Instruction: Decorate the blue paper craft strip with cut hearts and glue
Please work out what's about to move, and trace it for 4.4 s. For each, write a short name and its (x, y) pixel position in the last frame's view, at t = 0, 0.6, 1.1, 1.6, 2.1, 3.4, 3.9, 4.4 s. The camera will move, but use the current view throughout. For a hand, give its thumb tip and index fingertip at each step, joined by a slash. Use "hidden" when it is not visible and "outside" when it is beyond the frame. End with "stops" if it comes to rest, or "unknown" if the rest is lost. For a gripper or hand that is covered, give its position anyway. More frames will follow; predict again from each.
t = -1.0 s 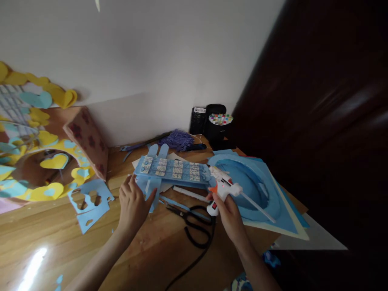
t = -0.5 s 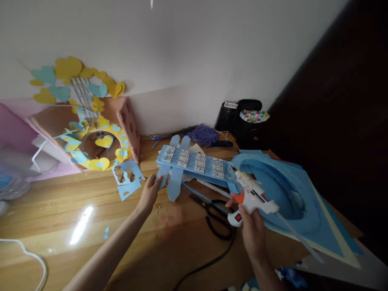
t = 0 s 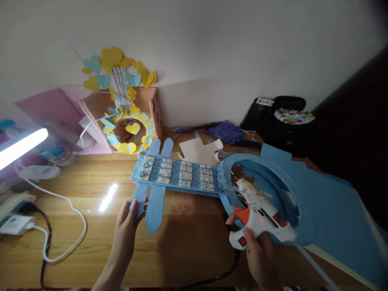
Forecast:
blue paper craft guitar: (217, 179) (204, 183) stops
white hot glue gun: (259, 214) (242, 199) (230, 182) stops
left hand: (140, 200)/(142, 200) (125, 217)/(126, 219) (204, 198)/(203, 179) (199, 195)/(200, 175) (200, 197)/(203, 178) stops
right hand: (239, 223)/(231, 229) (235, 207)/(227, 212) (225, 189)/(225, 204) (225, 189)/(224, 201) (225, 190)/(226, 203) (225, 189)/(230, 204) (225, 190)/(230, 205) (226, 189)/(227, 201)

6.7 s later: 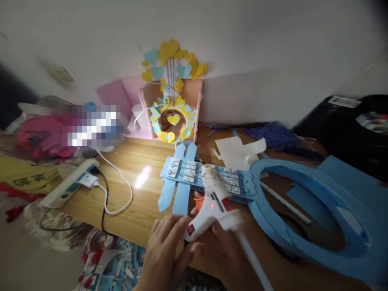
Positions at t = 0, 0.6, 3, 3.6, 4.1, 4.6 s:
white hot glue gun: (213, 202) (139, 158) stops
left hand: (195, 240)/(193, 222) (137, 171)/(135, 174) (170, 186)/(168, 195) (172, 191)/(168, 197) (213, 192)/(213, 184) (257, 191)/(255, 196)
right hand: (194, 241)/(190, 219) (194, 241)/(195, 253) (173, 201)/(172, 203) (225, 244)/(227, 248) (292, 181)/(291, 184) (259, 184)/(258, 184)

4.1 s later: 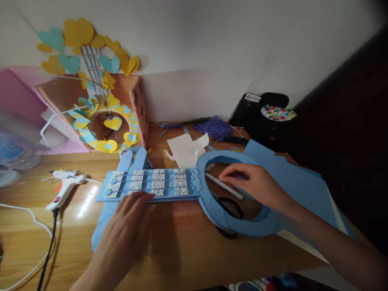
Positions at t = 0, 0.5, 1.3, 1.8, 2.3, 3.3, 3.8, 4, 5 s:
small blue paper heart: hidden (194, 188) (196, 185) (195, 171) stops
left hand: (151, 212)/(154, 200) (195, 195)/(194, 200) (193, 189)/(192, 190) (189, 187)/(186, 173) (190, 189)/(187, 175) stops
right hand: (220, 177)/(220, 179) (195, 188)/(194, 188) (200, 180)/(200, 182) (195, 169)/(196, 173) stops

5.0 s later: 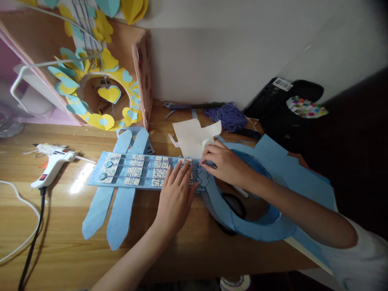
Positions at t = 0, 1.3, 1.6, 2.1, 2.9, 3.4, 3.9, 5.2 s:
white hot glue gun: (56, 159) (56, 159) (56, 159) (56, 159) (56, 159) (56, 159) (56, 159) (32, 183)
left hand: (195, 182)/(193, 168) (112, 159)/(114, 161) (111, 158)/(113, 159) (109, 158)/(111, 159) (83, 166)/(88, 165) (76, 225)/(86, 230) (78, 214)/(86, 216) (56, 228)/(41, 235)

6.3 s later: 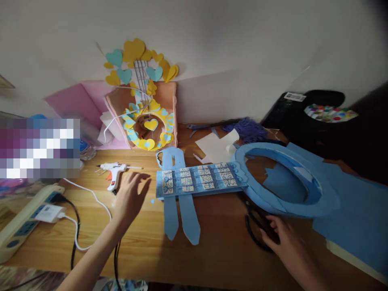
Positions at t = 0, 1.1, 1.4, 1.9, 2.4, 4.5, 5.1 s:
black scissors: (258, 221) (196, 208) (173, 203) (174, 198) (175, 200) (257, 246) (257, 234)
left hand: (149, 179)/(147, 178) (165, 173)/(165, 175) (164, 173)/(165, 176) (163, 171)/(164, 174) (164, 169)/(164, 173) (167, 172)/(169, 174) (168, 153)/(170, 155)

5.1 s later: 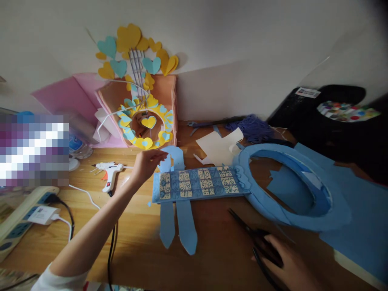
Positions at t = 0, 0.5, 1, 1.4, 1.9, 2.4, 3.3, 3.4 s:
black scissors: (259, 241) (259, 235) (257, 232) (256, 230) (261, 231) (266, 233) stops
left hand: (165, 155)/(167, 156) (180, 143)/(181, 142) (167, 172)/(168, 174) (168, 172)/(168, 171) (165, 174)/(165, 175) (165, 173)/(166, 176) (145, 202)/(145, 203) (146, 207)/(148, 207)
right hand: (259, 251)/(259, 239) (265, 245)/(263, 233) unknown

